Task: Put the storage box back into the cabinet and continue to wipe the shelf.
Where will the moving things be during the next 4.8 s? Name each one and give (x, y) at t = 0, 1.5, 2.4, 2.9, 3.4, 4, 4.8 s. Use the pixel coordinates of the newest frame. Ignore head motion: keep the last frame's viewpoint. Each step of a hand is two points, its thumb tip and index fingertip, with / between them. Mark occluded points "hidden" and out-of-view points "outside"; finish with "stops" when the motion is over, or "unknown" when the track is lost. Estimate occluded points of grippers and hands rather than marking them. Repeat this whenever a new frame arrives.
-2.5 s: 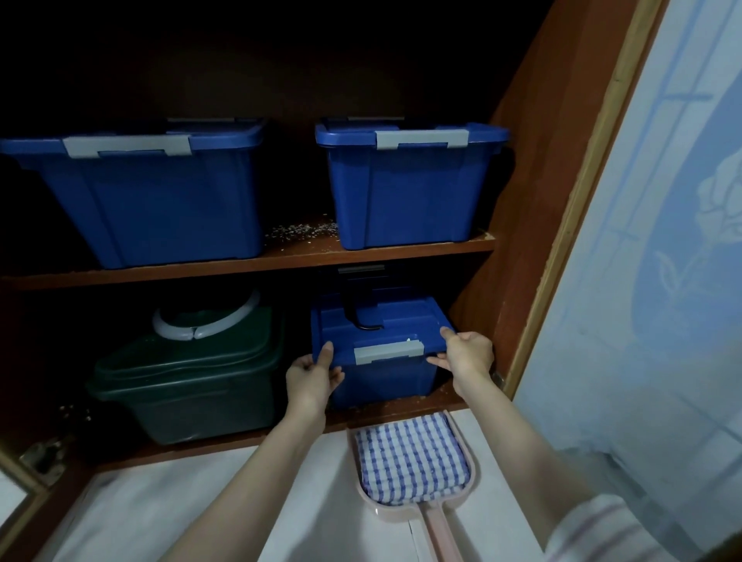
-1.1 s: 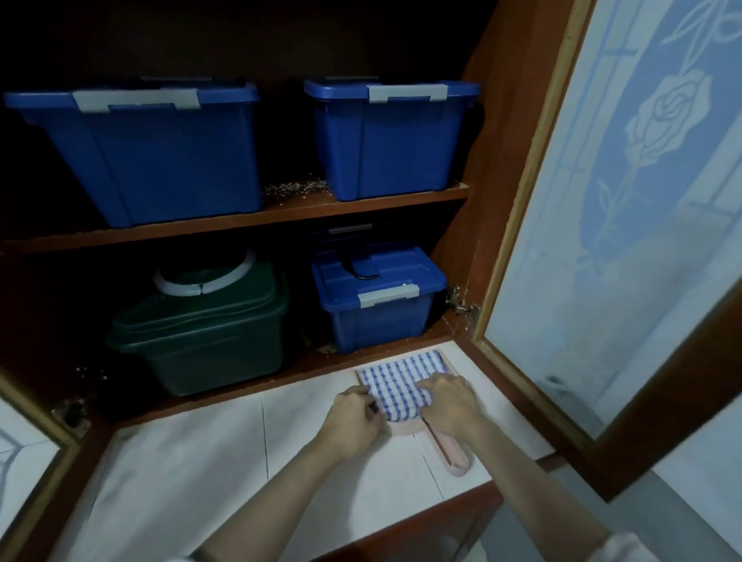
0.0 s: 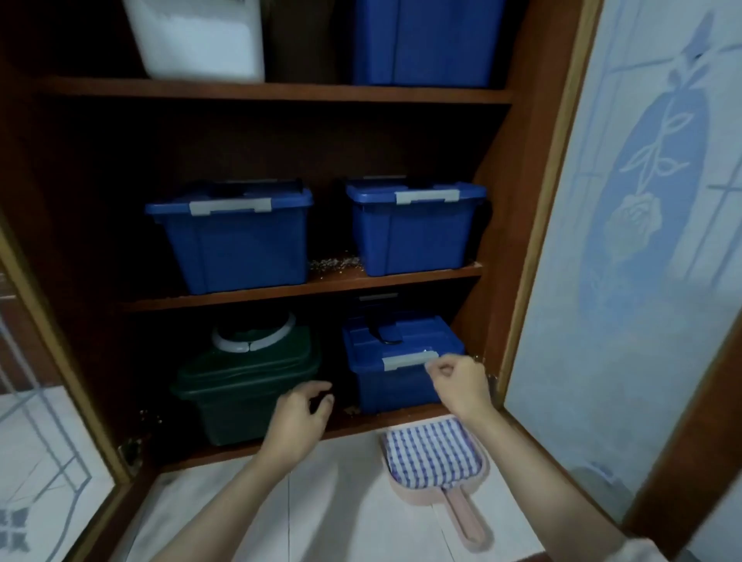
blue storage box with grey latches: (414, 226) (414, 231) (426, 286) (365, 400) (295, 495) (255, 525) (252, 518)
left hand: (328, 393)/(330, 379) (368, 191)/(358, 203) (336, 275)/(341, 273) (278, 344)/(279, 354) (206, 446)/(212, 454) (166, 497)/(167, 492) (161, 489)/(158, 485)
right hand: (429, 361)/(427, 371) (474, 186)/(478, 201) (484, 250)/(480, 255) (433, 355)/(435, 364) (368, 442)/(365, 455) (325, 461)/(320, 489) (323, 444)/(321, 481)

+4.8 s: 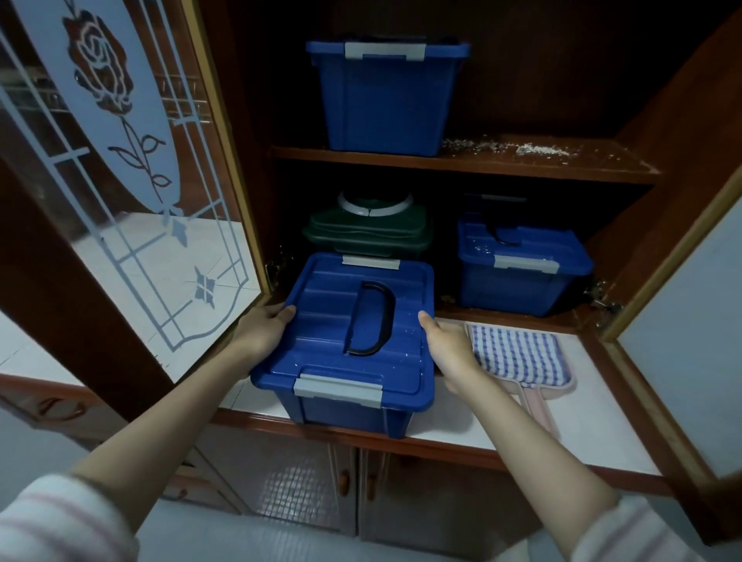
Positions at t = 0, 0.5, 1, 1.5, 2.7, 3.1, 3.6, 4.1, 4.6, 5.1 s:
blue storage box with grey latches: (354, 344) (356, 346) (357, 350) (350, 404) stops
blue storage box with grey latches: (386, 97) (386, 97) (386, 97) (386, 97) (389, 81) (395, 120) (342, 284) (344, 288) (339, 290) (338, 292)
left hand: (293, 301)/(289, 300) (292, 302)/(283, 299) (288, 306)/(284, 304) (293, 241)/(286, 265) (306, 43)/(301, 52) (290, 73)/(283, 82) (265, 217)/(263, 206) (268, 226)/(267, 213) (268, 220)/(252, 198) (506, 351)/(501, 357)
right hand: (421, 309)/(411, 338) (423, 308)/(432, 337) (414, 309)/(426, 329) (420, 228)/(439, 263) (472, 42)/(477, 47) (487, 57)/(489, 67) (423, 242)/(420, 254) (425, 248)/(423, 266) (439, 245)/(432, 285) (573, 351)/(571, 352)

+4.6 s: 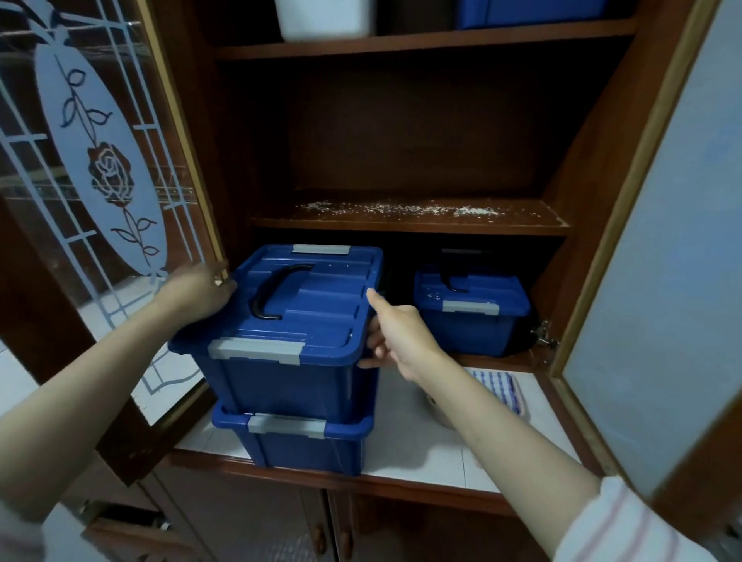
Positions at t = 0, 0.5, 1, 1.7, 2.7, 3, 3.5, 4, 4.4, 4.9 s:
pink dustpan: (504, 411) (480, 415) (476, 422) (488, 305) (316, 286) (328, 300) (336, 298) stops
blue and white checked cloth: (495, 389) (479, 391) (477, 394) (490, 276) (305, 254) (295, 247) (322, 205) (512, 181) (528, 159) (444, 186)
left hand: (235, 277)/(226, 261) (450, 387)/(449, 393) (437, 397)/(438, 410) (438, 271)/(420, 281) (274, 247)/(278, 247) (278, 245)/(283, 247) (297, 181)/(295, 203) (399, 245)/(390, 208) (404, 234)/(393, 213) (404, 236)/(392, 212)
right hand: (367, 292)/(361, 325) (514, 385)/(517, 388) (520, 415)/(522, 412) (548, 300)/(552, 303) (333, 244)/(329, 233) (308, 276)/(309, 247) (343, 222)/(335, 220) (518, 182)/(529, 181) (538, 184)/(552, 170) (444, 197)/(451, 206)

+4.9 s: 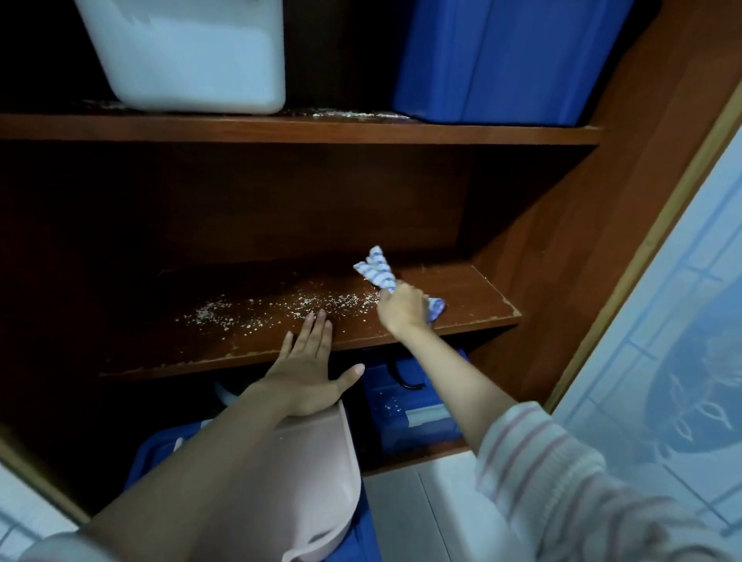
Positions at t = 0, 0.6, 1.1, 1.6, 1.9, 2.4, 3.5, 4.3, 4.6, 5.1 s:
blue and white checked cloth: (388, 278) (441, 226) (367, 269) (360, 260) (405, 275) (368, 269) (287, 308) (217, 287) (240, 298) (317, 293)
left hand: (361, 366)/(328, 319) (354, 362)/(328, 318) (349, 365)/(328, 316) (349, 365)/(327, 317) (299, 347)/(256, 306) (187, 376)/(143, 349) (167, 386)/(126, 359) (183, 393)/(155, 355) (184, 396)/(155, 355) (190, 391)/(155, 353)
right hand: (387, 286)/(391, 290) (445, 236)/(439, 240) (366, 272)/(366, 280) (365, 254)/(358, 265) (407, 278)/(405, 273) (371, 269)/(366, 267) (267, 325)/(228, 323) (164, 322)/(160, 315) (191, 320)/(177, 307) (286, 307)/(266, 305)

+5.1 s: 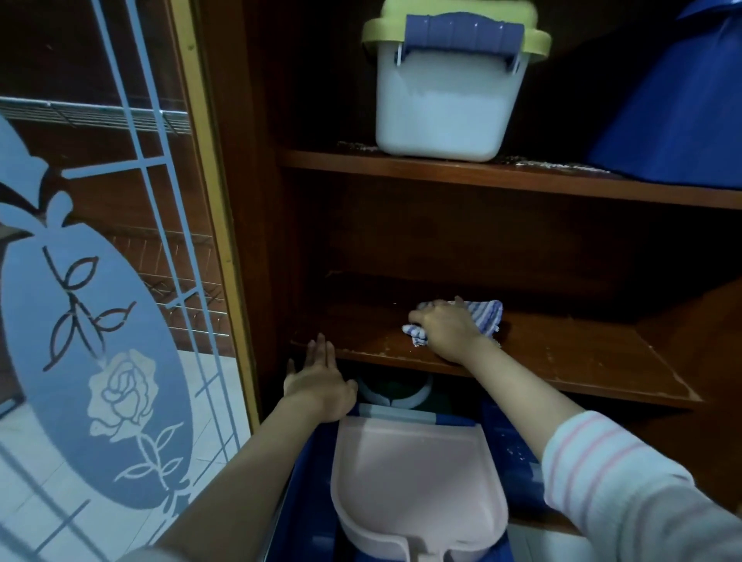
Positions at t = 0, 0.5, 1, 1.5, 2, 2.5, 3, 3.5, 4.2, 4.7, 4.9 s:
blue and white checked cloth: (464, 320) (446, 292) (440, 309) (501, 325) (448, 326) (492, 341) (528, 309) (566, 319) (569, 332) (495, 327) (491, 352)
left hand: (350, 375)/(328, 337) (385, 375)/(363, 335) (391, 376)/(361, 336) (392, 377)/(362, 336) (393, 377)/(362, 336) (397, 381)/(360, 337) (401, 380)/(361, 337) (408, 383)/(360, 337) (409, 381)/(361, 336) (414, 389)/(368, 357) (423, 438)/(374, 385)
right hand: (433, 325)/(413, 319) (418, 290)/(401, 281) (414, 309)/(397, 297) (472, 321)/(454, 316) (425, 327)/(406, 316) (476, 346)/(441, 330) (545, 325)/(516, 277) (564, 332)/(567, 307) (569, 341)/(568, 340) (522, 350)/(507, 338) (520, 375)/(502, 358)

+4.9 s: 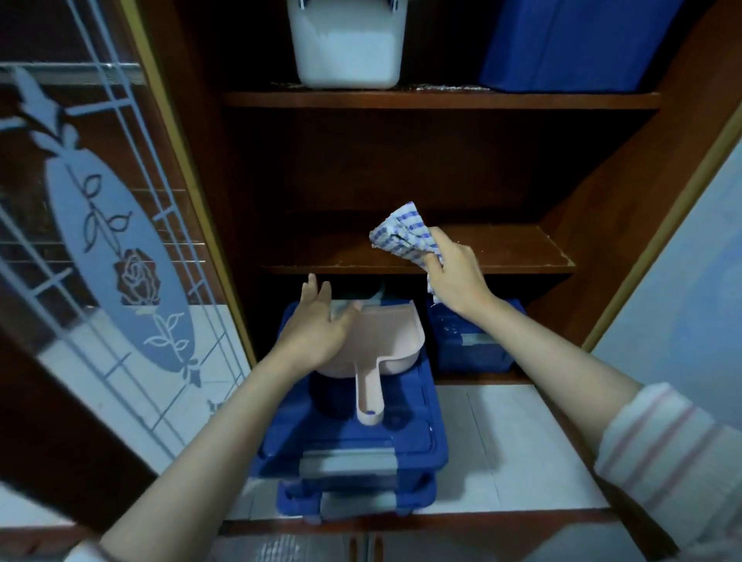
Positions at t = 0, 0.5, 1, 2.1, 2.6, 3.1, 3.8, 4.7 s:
pink dustpan: (371, 345) (371, 345) (399, 335) (450, 304) (449, 302) (449, 302) (474, 309) (450, 307)
blue and white checked cloth: (408, 238) (440, 242) (499, 239) (510, 229) (499, 234) (494, 235) (493, 235) (414, 220)
left hand: (360, 296)/(325, 274) (368, 360)/(385, 409) (420, 364)/(428, 362) (483, 322)/(483, 325) (482, 317)/(483, 314) (484, 315)/(486, 313) (507, 325)/(511, 332) (486, 319)/(485, 328)
right hand: (428, 250)/(417, 242) (461, 252)/(453, 245) (518, 248)/(507, 241) (523, 238)/(517, 232) (497, 238)/(502, 246) (489, 237)/(495, 238) (488, 238)/(490, 240) (419, 223)/(410, 220)

